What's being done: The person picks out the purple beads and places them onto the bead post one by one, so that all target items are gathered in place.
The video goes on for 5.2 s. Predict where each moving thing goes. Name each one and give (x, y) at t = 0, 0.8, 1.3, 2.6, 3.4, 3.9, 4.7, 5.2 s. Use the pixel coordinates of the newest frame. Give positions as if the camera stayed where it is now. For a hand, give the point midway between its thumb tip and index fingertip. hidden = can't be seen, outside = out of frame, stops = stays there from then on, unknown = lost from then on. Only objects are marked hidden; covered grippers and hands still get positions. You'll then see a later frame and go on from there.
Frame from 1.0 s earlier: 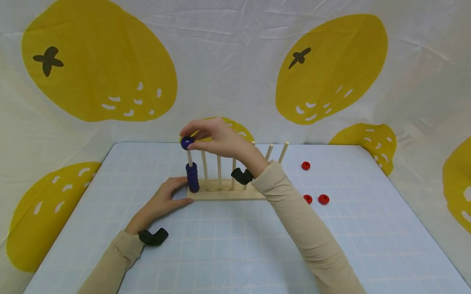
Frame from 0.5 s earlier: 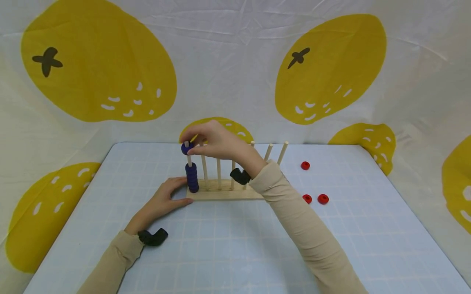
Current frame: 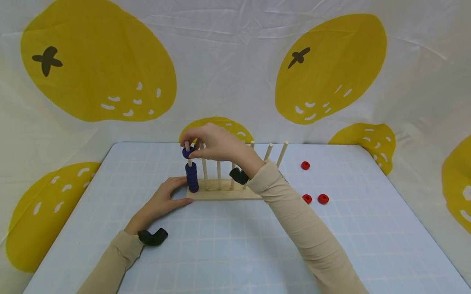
purple bead: (188, 153) (190, 162) stops
right hand: (184, 152) (182, 148) (188, 142) (228, 161) (268, 175) (286, 180) (297, 185) (295, 192)

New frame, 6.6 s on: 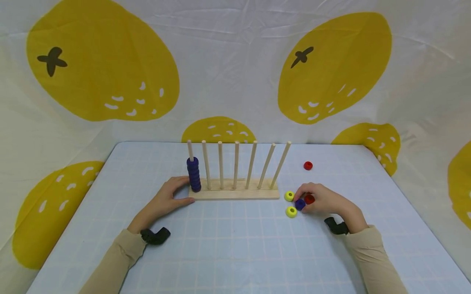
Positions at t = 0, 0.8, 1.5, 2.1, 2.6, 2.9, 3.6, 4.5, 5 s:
purple bead: (300, 204) (297, 195) (295, 187) (287, 187) (279, 186) (276, 187) (266, 179) (252, 160) (242, 145)
right hand: (299, 207) (297, 198) (294, 191) (286, 189) (278, 188) (274, 188) (263, 179) (247, 160) (238, 145)

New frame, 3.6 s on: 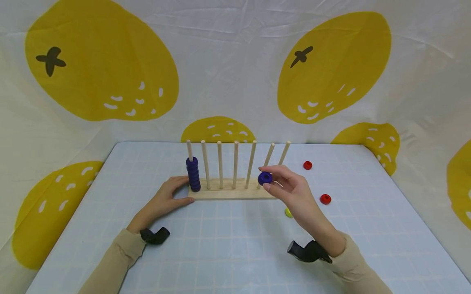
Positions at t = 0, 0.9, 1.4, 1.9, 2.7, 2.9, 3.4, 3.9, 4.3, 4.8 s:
purple bead: (265, 179) (251, 160) (241, 145) (227, 134) (199, 128) (197, 128) (191, 131) (189, 135) (189, 143) (189, 146)
right hand: (262, 179) (246, 160) (237, 145) (223, 134) (195, 128) (192, 128) (187, 131) (184, 136) (185, 143) (185, 147)

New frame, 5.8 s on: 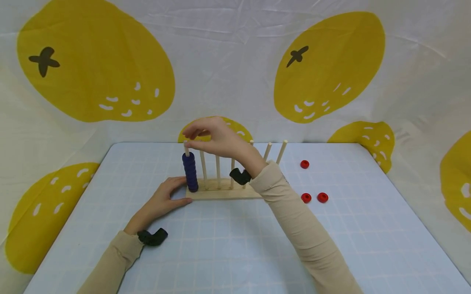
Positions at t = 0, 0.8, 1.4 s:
right hand: (182, 141) (194, 128) (219, 140)

